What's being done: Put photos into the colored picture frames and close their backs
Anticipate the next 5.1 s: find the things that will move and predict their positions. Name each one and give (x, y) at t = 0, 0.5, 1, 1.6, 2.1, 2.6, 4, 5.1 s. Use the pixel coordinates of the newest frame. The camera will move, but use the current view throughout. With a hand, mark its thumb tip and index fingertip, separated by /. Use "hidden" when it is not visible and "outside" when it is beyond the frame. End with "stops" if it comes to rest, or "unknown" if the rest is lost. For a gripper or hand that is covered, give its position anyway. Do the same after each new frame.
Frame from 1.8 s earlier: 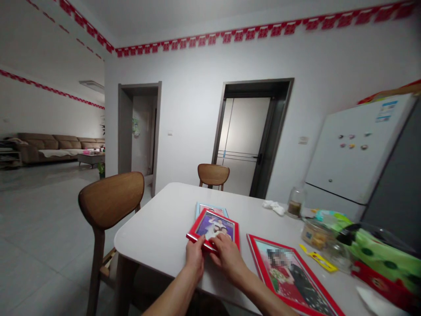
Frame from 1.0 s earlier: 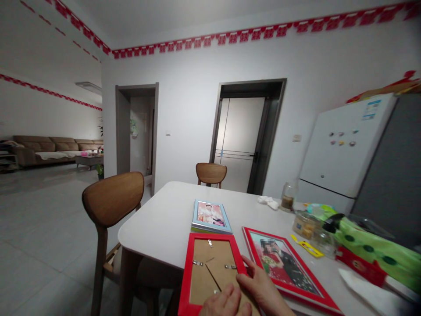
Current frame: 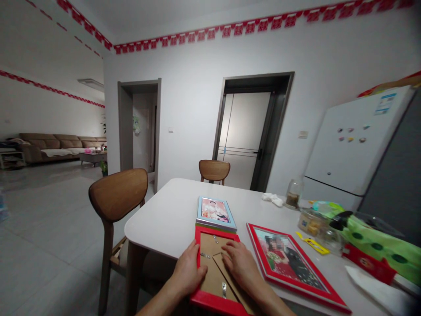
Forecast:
red picture frame: (220, 265) (220, 263) (224, 265) (224, 264) (224, 276) (225, 265) stops
brown backing board with stand: (220, 265) (217, 262) (223, 264) (225, 263) (218, 250) (177, 241) (173, 244) (173, 244)
purple wedding photo with cream back: hidden hidden hidden hidden hidden (225, 264) (193, 251) (194, 250)
left hand: (204, 266)/(200, 243) (203, 265)/(202, 243) (205, 262)/(206, 240) (206, 260)/(208, 241) (197, 240)/(199, 242) (164, 233)/(163, 236) (175, 263)/(175, 247) (191, 269)/(201, 256)
right hand: (224, 252)/(220, 250) (215, 240)/(212, 237) (227, 272)/(218, 262) (226, 267)/(220, 253) (219, 247)/(214, 237) (252, 273)/(254, 264) (252, 273)/(253, 261) (239, 265)/(235, 257)

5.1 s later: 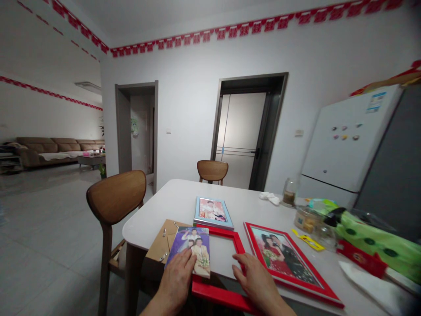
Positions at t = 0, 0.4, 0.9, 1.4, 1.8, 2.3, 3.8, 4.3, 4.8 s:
brown backing board with stand: (165, 243) (165, 243) (165, 243) (165, 243) (165, 243) (165, 243) (224, 260) stops
purple wedding photo with cream back: (191, 250) (200, 226) (229, 260) (227, 257) (224, 259) (223, 262) hidden hidden hidden
left hand: (188, 269)/(198, 256) (190, 234)/(195, 227) (207, 286)/(205, 254) (212, 308)/(210, 277) (212, 307)/(211, 283) (213, 310)/(214, 280) (222, 291)/(218, 274) (220, 312)/(216, 277) (220, 309)/(214, 271)
right hand: (235, 264)/(232, 256) (219, 247)/(214, 245) (237, 250)/(229, 241) (237, 249)/(229, 240) (238, 247)/(231, 246) (235, 253)/(237, 253) (241, 284)/(234, 273) (241, 259)/(237, 261) (241, 261)/(238, 264)

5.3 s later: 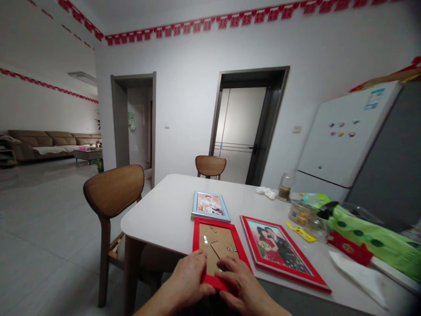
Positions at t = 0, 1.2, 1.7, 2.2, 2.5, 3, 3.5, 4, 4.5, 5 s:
red picture frame: (220, 254) (218, 257) (217, 256) (227, 240) (250, 229) (285, 241) (276, 241) stops
brown backing board with stand: (220, 252) (217, 256) (217, 256) (226, 238) hidden hidden hidden hidden hidden hidden
purple wedding photo with cream back: hidden hidden hidden hidden (253, 226) (285, 240) (276, 240) stops
light blue picture frame: (210, 205) (210, 205) (210, 205) (210, 205) (210, 205) (210, 205) (210, 205) (210, 208) (219, 229) (214, 253)
pink wedding photo with cream back: (210, 205) (210, 205) (210, 205) (210, 205) (210, 205) (210, 205) (210, 205) (210, 207) (222, 223) hidden
left hand: (215, 292)/(212, 263) (212, 305)/(209, 267) (216, 307)/(215, 270) (232, 276)/(229, 254) (248, 229)/(233, 212) (268, 258)/(264, 239) (238, 246)/(228, 227) (201, 223)/(197, 222) (218, 241)/(213, 222) (239, 287)/(246, 280)
right hand: (221, 293)/(214, 284) (213, 230)/(213, 233) (216, 222)/(216, 227) (248, 248)/(239, 249) (253, 237)/(242, 235) (298, 240)/(297, 246) (275, 231)/(275, 227) (213, 224)/(209, 219) (228, 227)/(224, 218) (243, 261)/(244, 245)

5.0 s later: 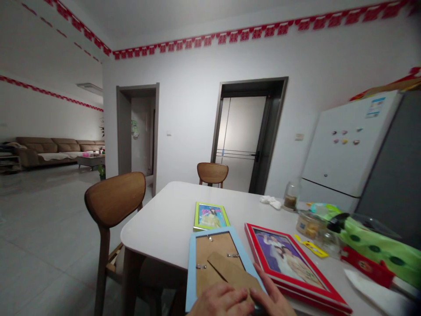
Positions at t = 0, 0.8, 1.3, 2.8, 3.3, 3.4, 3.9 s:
brown backing board with stand: (218, 268) (220, 268) (219, 269) (219, 266) (219, 265) (219, 267) (189, 244)
left hand: (247, 311)/(255, 303) (210, 279)/(211, 254) (198, 271)/(198, 245) (199, 266)/(200, 243) (201, 265)/(200, 243) (203, 263)/(202, 243) (178, 237)/(178, 232)
right hand: (250, 280)/(250, 261) (238, 267)/(232, 260) (226, 258)/(221, 257) (226, 296)/(219, 289) (225, 273)/(219, 259) (227, 270)/(220, 255) (219, 250)/(217, 241)

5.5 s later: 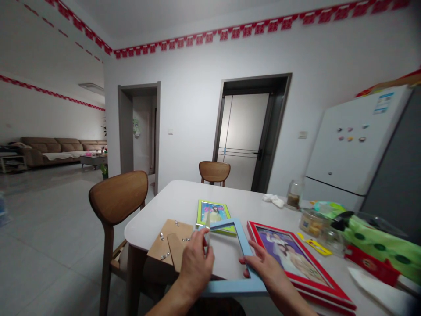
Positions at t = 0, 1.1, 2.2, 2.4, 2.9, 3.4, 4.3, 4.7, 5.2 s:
light blue picture frame: (227, 255) (226, 267) (227, 270) (227, 270) (226, 266) (225, 266) (227, 267) (228, 265) (222, 263)
brown backing board with stand: (174, 244) (174, 244) (174, 244) (174, 244) (174, 244) (174, 244) (198, 245) (227, 263) (221, 261)
pink wedding photo with cream back: (207, 233) (194, 252) (232, 264) (227, 261) (226, 264) (225, 264) (231, 255) hidden hidden
left hand: (208, 247)/(210, 230) (187, 280)/(199, 260) (210, 292)/(207, 261) (214, 310)/(210, 268) (220, 311)/(222, 286) (213, 315)/(221, 286) (182, 268)/(187, 255) (215, 288)/(216, 287) (217, 308)/(215, 287)
right hand: (244, 252)/(244, 240) (250, 274)/(250, 265) (245, 250)/(237, 247) (239, 248)/(232, 244) (232, 255)/(235, 258) (233, 261)/(234, 259) (212, 267)/(205, 253) (246, 287)/(238, 276) (233, 298)/(225, 280)

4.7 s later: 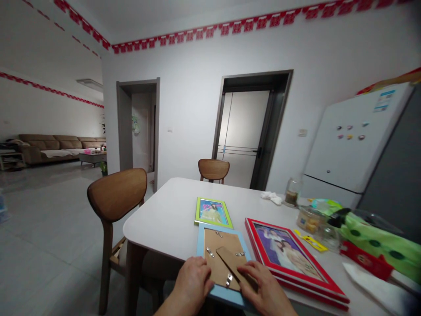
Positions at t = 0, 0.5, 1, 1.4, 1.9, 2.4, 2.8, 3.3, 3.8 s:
brown backing board with stand: (224, 258) (218, 257) (219, 257) (220, 258) (218, 257) (217, 255) (216, 260) (215, 261) (217, 258)
left hand: (212, 282)/(214, 282) (214, 302)/(213, 281) (215, 299)/(212, 280) (212, 301)/(210, 279) (212, 302)/(209, 282) (211, 300)/(210, 278) (210, 312)/(209, 287) (208, 312)/(208, 275) (216, 306)/(220, 275)
right hand: (242, 282)/(236, 271) (230, 292)/(222, 275) (227, 296)/(218, 273) (233, 255)/(233, 261) (221, 253)/(215, 247) (205, 263)/(201, 259) (213, 235)/(214, 239) (210, 231)/(215, 235) (239, 229)/(236, 233)

